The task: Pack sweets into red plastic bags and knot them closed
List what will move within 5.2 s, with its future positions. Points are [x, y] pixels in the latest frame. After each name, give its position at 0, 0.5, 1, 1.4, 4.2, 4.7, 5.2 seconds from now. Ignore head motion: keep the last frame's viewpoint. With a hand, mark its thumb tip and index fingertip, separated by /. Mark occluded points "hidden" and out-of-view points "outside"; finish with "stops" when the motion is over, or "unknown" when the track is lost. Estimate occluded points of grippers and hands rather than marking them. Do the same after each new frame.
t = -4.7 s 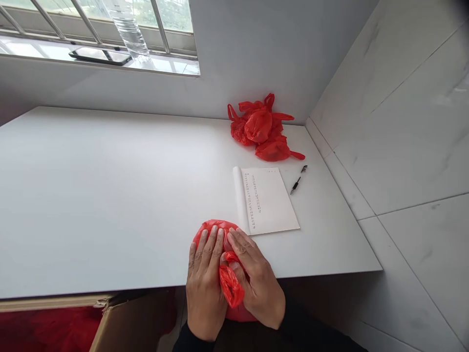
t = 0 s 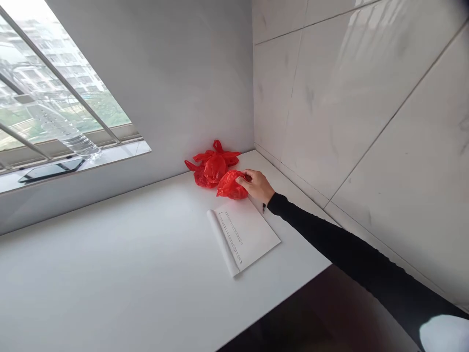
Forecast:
red plastic bag of sweets: [232, 186] [241, 314] [234, 314] [230, 308] outside outside outside
right hand: [235, 179]/[237, 182] [258, 273]/[249, 275] [251, 257]/[240, 237] [253, 268]/[244, 259] [244, 346]/[241, 330] [245, 328]/[235, 324] [250, 339]/[235, 341]

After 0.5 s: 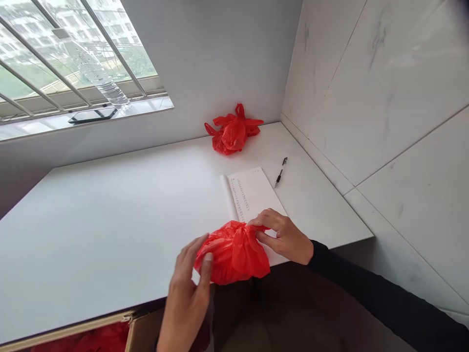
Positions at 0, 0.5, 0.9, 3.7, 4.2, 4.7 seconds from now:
red plastic bag of sweets: [232, 253] [227, 253] [224, 247] [204, 289] [197, 291] [203, 292]
left hand: [206, 254]/[205, 236] [202, 248]/[201, 247] [187, 247]/[188, 247] unknown
right hand: [255, 229]/[246, 229] [251, 216]/[245, 198] [251, 224]/[244, 215] [231, 277]/[231, 266] [235, 266]/[227, 261] [237, 274]/[225, 273]

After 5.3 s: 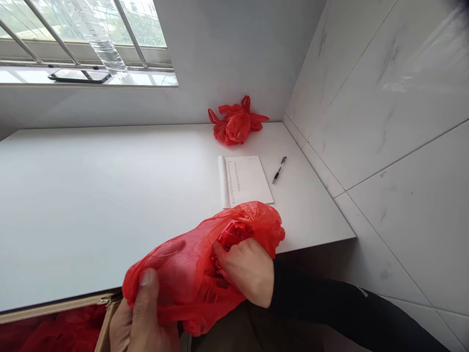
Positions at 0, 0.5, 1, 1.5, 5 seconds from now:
red plastic bag of sweets: [205, 266] [200, 267] [208, 259] [223, 249] hidden
right hand: [228, 261]/[217, 241] [220, 264]/[212, 255] [236, 242]/[229, 220] [249, 232]/[244, 221] unknown

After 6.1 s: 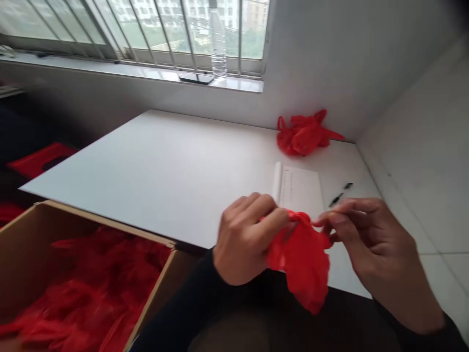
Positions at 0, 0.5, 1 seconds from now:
red plastic bag of sweets: [303, 259] [310, 244] [308, 246]
left hand: [292, 222]/[284, 233] [293, 217]/[298, 224] [287, 219]/[293, 226]
right hand: [329, 219]/[330, 217] [335, 205]/[324, 209] [324, 219]/[320, 222]

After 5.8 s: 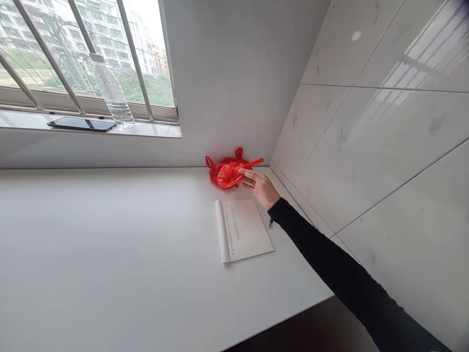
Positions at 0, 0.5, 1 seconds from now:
red plastic bag of sweets: [231, 174] [260, 283] [260, 310]
right hand: [246, 175]/[239, 173] outside/[249, 339] [293, 270]/[280, 252]

